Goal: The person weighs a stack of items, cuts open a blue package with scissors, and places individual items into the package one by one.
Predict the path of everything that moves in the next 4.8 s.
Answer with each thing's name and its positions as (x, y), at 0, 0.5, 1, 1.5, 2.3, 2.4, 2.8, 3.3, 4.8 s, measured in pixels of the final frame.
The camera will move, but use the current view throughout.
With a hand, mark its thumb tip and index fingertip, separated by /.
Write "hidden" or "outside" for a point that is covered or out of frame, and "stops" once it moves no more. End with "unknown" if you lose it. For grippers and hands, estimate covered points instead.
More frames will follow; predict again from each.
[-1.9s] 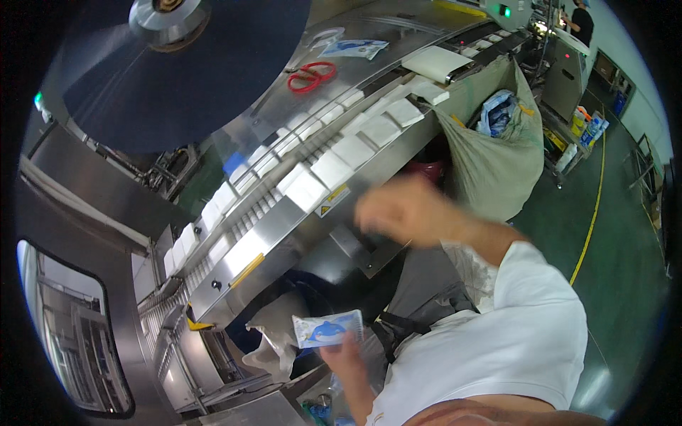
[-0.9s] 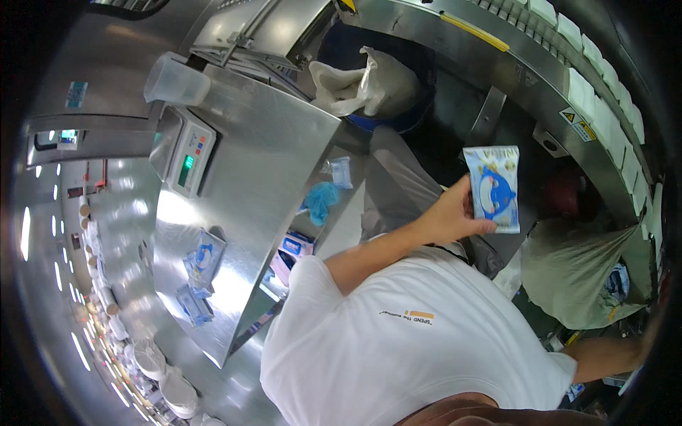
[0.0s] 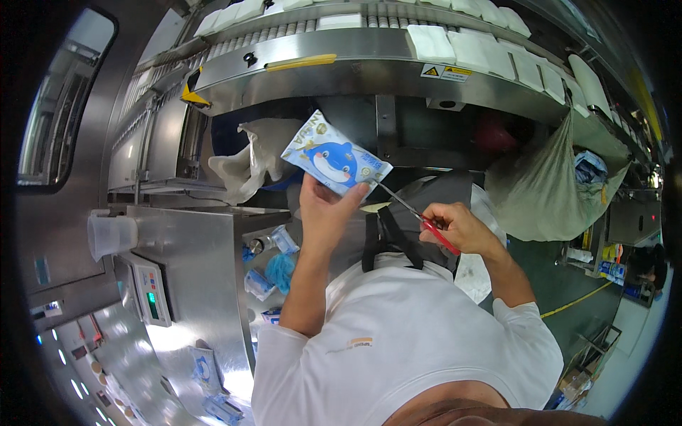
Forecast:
red-handled scissors: (428, 224) (614, 88) outside stops
blue dolphin wipes packet: (336, 159) (370, 184) (383, 179) (410, 199) (363, 176) (373, 185) (392, 181) (400, 203) (400, 203)
white folded wipes stack: hidden hidden hidden hidden (369, 165) (387, 178) (415, 177) (438, 146) (408, 119)
left hand: (364, 185)/(337, 159) (382, 215)/(369, 181) (384, 200)/(378, 180) (382, 192)/(378, 163) (318, 127)/(334, 134) (339, 138)/(352, 145) (387, 159)/(388, 161) (404, 159)/(398, 126) (396, 127)/(388, 117)
right hand: (421, 240)/(428, 227) (610, 90)/(621, 85) (500, 54)/(497, 29) (433, 219)/(439, 208) (418, 232)/(426, 219) (420, 233)/(425, 214) (404, 191)/(411, 165) (470, 135)/(455, 136) (431, 125)/(422, 120)

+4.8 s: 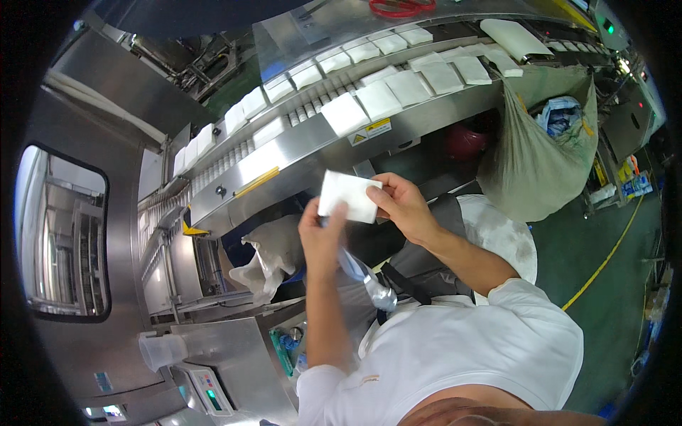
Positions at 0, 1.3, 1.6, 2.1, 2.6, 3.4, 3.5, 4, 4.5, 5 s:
blue dolphin wipes packet: (368, 279) (568, 113) (550, 115) hidden hidden hidden hidden hidden hidden hidden
blue dolphin wipes packet: outside outside outside outside outside (272, 305) (290, 297) (321, 242) (411, 203) hidden
white folded wipes stack: (350, 197) (309, 135) stops
left hand: (345, 207)/(338, 200) (389, 216)/(381, 203) (355, 260)/(348, 253) (281, 345)/(273, 343) outside (240, 342)/(245, 308) (257, 311)/(275, 280) (343, 244)/(360, 220) (373, 226)/(386, 209) (415, 220)/(410, 209)
right hand: (371, 191)/(366, 188) (550, 120)/(544, 123) (524, 142)/(531, 150) (510, 145)/(515, 137) (372, 215)/(370, 209) (290, 293)/(287, 272) (299, 287)/(298, 266) (337, 250)/(343, 242) (427, 182)/(434, 173) (597, 114)/(600, 109)

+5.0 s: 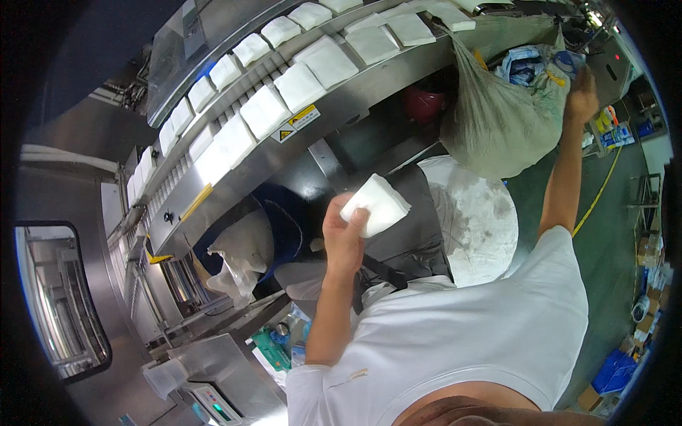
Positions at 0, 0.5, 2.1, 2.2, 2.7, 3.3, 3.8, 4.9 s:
white folded wipes stack: (376, 206) (387, 204) (314, 233) (319, 240) (331, 238) (322, 249) (307, 246) outside
left hand: (364, 211)/(358, 198) (385, 214)/(372, 194) (313, 251)/(281, 220) (317, 258)/(285, 227) (320, 244)/(298, 224) (304, 250)/(296, 238) (290, 251)/(286, 241) (300, 255)/(291, 241)
right hand: (576, 71)/(580, 66) (435, 154)/(419, 131) (338, 242)/(331, 228) (343, 244)/(334, 227) (348, 250)/(334, 217) (339, 256)/(331, 234) (327, 259)/(319, 233) outside

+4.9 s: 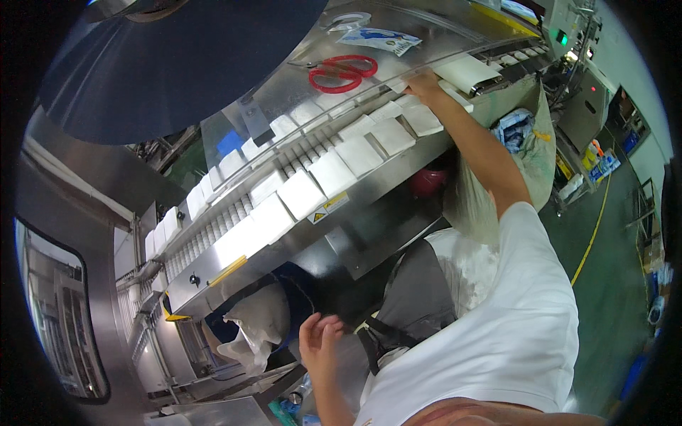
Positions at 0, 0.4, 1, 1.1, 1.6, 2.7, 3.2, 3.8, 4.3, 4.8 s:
red-handled scissors: (338, 72) (338, 72) (338, 72) (338, 72) (338, 72) (338, 72) (338, 72) (412, 73) (400, 322) (401, 323)
blue dolphin wipes packet: hidden hidden outside outside (297, 412) (323, 333) (327, 336) (301, 328) (283, 321) (287, 319)
left hand: (329, 326)/(318, 314) (309, 339)/(299, 331) outside outside (319, 409)/(279, 407) (351, 338)/(330, 322) (354, 347)/(318, 324) (333, 339)/(299, 319) (321, 328)/(284, 312) (323, 328)/(290, 313)
right hand: (391, 74)/(396, 75) (383, 68)/(387, 57) (378, 153)/(371, 135) (376, 165)/(368, 147) (308, 393)/(309, 382) (350, 332)/(352, 331) (362, 85)/(370, 75) (415, 83)/(423, 63) (407, 344)/(398, 319) (401, 338)/(406, 323)

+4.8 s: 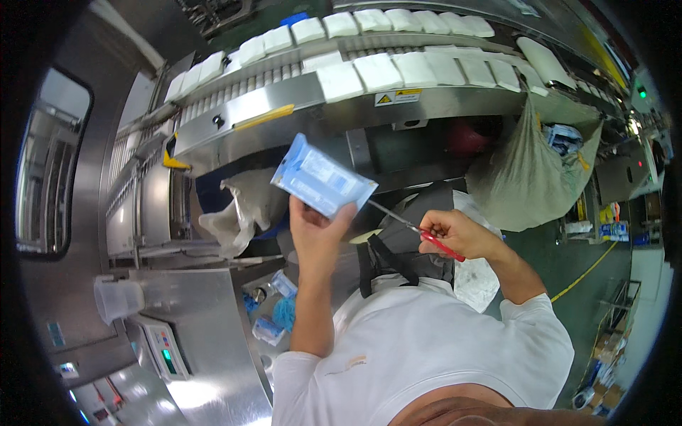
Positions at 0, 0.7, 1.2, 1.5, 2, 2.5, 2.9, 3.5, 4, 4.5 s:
red-handled scissors: (428, 235) outside outside stops
blue dolphin wipes packet: (323, 179) (375, 210) (393, 201) (394, 225) (324, 195) (360, 224) (406, 219) (437, 191) (432, 198) (429, 186)
white folded wipes stack: hidden hidden hidden hidden (319, 178) (351, 220) (393, 215) (438, 186) (437, 197) (445, 173)
small blue wrapper strip: hidden hidden hidden hidden (396, 243) (468, 171) (558, 124) hidden hidden hidden
left hand: (353, 206)/(319, 181) (379, 237)/(359, 205) (383, 234)/(382, 213) (374, 229)/(366, 200) (284, 172)/(295, 169) (306, 196)/(314, 190) (360, 184)/(370, 185) (412, 162)/(410, 170) (406, 166)/(405, 177) (379, 155)/(383, 162)
right hand: (421, 253)/(429, 240) outside (410, 243)/(414, 226) (409, 236)/(413, 224) (409, 251)/(415, 240) (481, 163)/(477, 161) (553, 130)/(557, 125) (438, 196)/(444, 183) (444, 198)/(445, 185) (456, 180)/(455, 176)

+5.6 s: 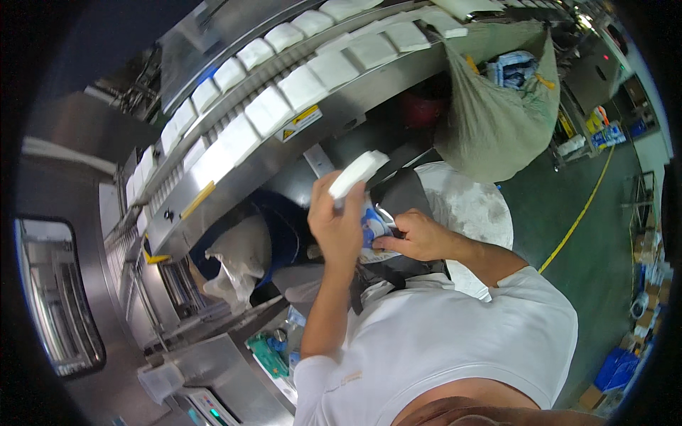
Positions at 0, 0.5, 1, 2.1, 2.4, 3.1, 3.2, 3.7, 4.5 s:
blue dolphin wipes packet: (375, 229) (513, 66) hidden hidden hidden hidden hidden hidden hidden
white folded wipes stack: (358, 175) (357, 222) (361, 231) (316, 238) (308, 164) (213, 172) (220, 162) hidden hidden
left hand: (351, 187)/(343, 180) (351, 228)/(351, 224) (359, 237)/(358, 228) (316, 270)/(306, 244) (304, 267)/(297, 241) (204, 175)/(200, 177) (208, 162)/(203, 165) (215, 230)/(194, 228) outside
right hand: (380, 248)/(382, 235) (504, 61)/(510, 65) (367, 232)/(352, 211) (326, 228)/(317, 218) (318, 157)/(314, 153) (311, 217)/(308, 203) (321, 220)/(317, 206) (339, 225)/(334, 217) (328, 262)/(326, 256)

